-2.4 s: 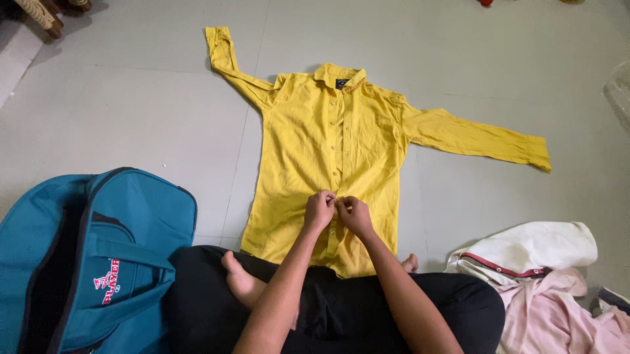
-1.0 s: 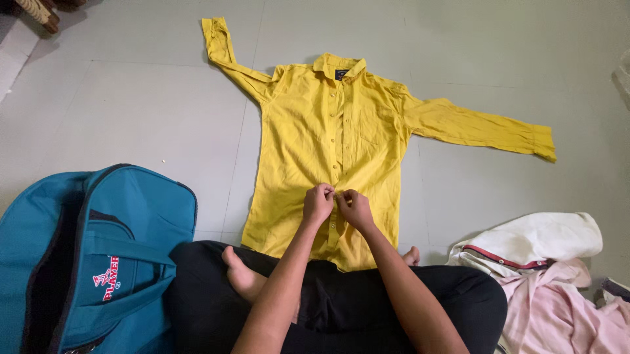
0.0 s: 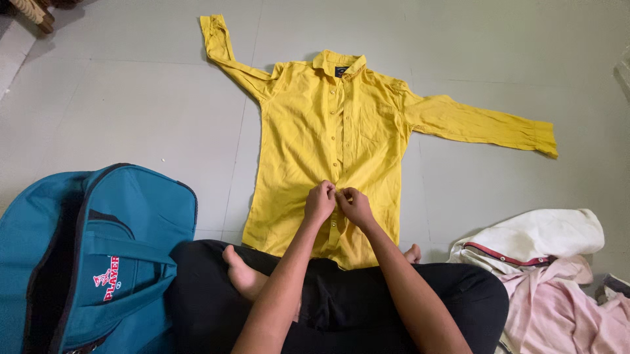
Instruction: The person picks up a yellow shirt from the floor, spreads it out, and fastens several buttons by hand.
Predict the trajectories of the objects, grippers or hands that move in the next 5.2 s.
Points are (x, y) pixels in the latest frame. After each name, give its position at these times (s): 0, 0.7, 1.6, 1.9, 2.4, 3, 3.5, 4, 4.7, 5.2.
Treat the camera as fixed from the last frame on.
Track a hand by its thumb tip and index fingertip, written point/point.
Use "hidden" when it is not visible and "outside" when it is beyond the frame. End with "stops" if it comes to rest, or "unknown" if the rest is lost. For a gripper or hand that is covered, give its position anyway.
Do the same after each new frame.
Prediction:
left hand: (333, 190)/(331, 188) (335, 192)/(333, 188) (332, 203)/(331, 195) (333, 205)/(331, 197) (331, 205)/(335, 189) (332, 207)/(340, 195) (341, 198)/(338, 188) (334, 196)/(338, 182) (329, 190)/(331, 183) (330, 190)/(331, 182)
right hand: (339, 193)/(342, 194) (340, 194)/(343, 194) (339, 204)/(346, 202) (341, 203)/(344, 203) (346, 191)/(347, 188) (346, 189)/(348, 184) (352, 188)/(359, 178) (354, 182)/(357, 182) (349, 184)/(353, 185) (347, 185)/(351, 187)

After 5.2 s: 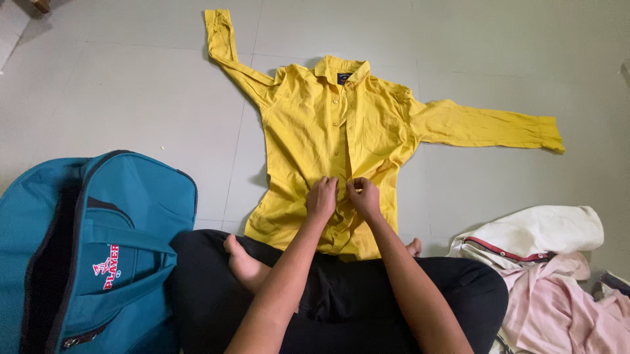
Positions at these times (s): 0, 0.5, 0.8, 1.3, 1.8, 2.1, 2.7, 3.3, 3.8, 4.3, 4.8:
left hand: (331, 188)/(332, 180) (325, 191)/(338, 174) (323, 187)/(335, 172) (331, 197)/(338, 181) (333, 184)/(333, 178) (337, 184)/(333, 177) (338, 176)/(335, 175) (340, 175)/(337, 177) stops

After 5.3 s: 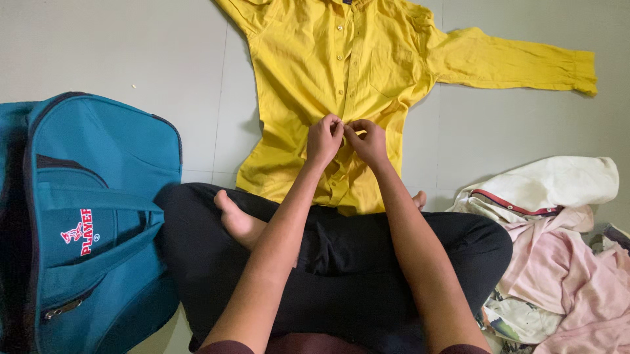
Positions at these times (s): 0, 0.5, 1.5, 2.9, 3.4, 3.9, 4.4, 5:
yellow long-sleeved shirt: (342, 94) (342, 95) (342, 95) (343, 100) (343, 118) stops
left hand: (342, 121)/(339, 123) (343, 124)/(340, 124) (341, 124)/(338, 125) (340, 140)/(341, 129) (336, 170)/(338, 161) (342, 154)/(339, 147) (338, 161)/(342, 142) (335, 139)/(338, 131)
right hand: (346, 128)/(350, 128) (348, 128)/(351, 128) (348, 129)/(351, 128) (352, 126)/(352, 120) (342, 140)/(357, 134) (344, 144)/(360, 137) (344, 151)/(358, 137) (351, 141)/(356, 133)

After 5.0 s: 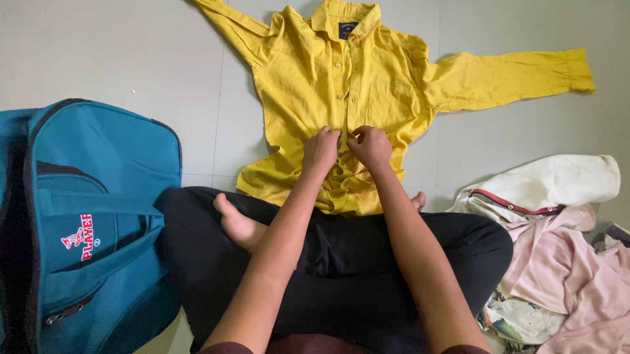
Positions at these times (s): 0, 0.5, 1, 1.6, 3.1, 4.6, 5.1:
left hand: (334, 140)/(337, 132) (329, 135)/(334, 129) (341, 129)/(339, 129) (340, 125)/(338, 126) (343, 125)/(338, 114) (343, 119)/(340, 120) (343, 120)/(341, 120)
right hand: (351, 142)/(355, 134) (354, 135)/(359, 132) (355, 131)/(357, 131) (357, 123)/(355, 125) (349, 128)/(353, 124) stops

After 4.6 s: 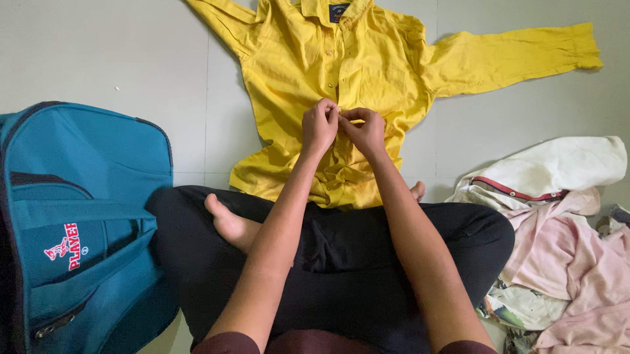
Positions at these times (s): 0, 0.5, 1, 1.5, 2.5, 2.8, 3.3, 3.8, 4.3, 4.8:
yellow long-sleeved shirt: (340, 102) (341, 102) (340, 102) (340, 102) (340, 101) (340, 101) (340, 103) (339, 110) (338, 123) (339, 123)
left hand: (337, 106)/(334, 108) (337, 108)/(335, 108) (337, 117)/(337, 112) (338, 117)/(339, 112) (337, 116)/(336, 114) (337, 115)/(334, 115) (338, 117)/(334, 116) (335, 130)/(331, 127) (328, 162)/(329, 154) (331, 124)/(330, 122)

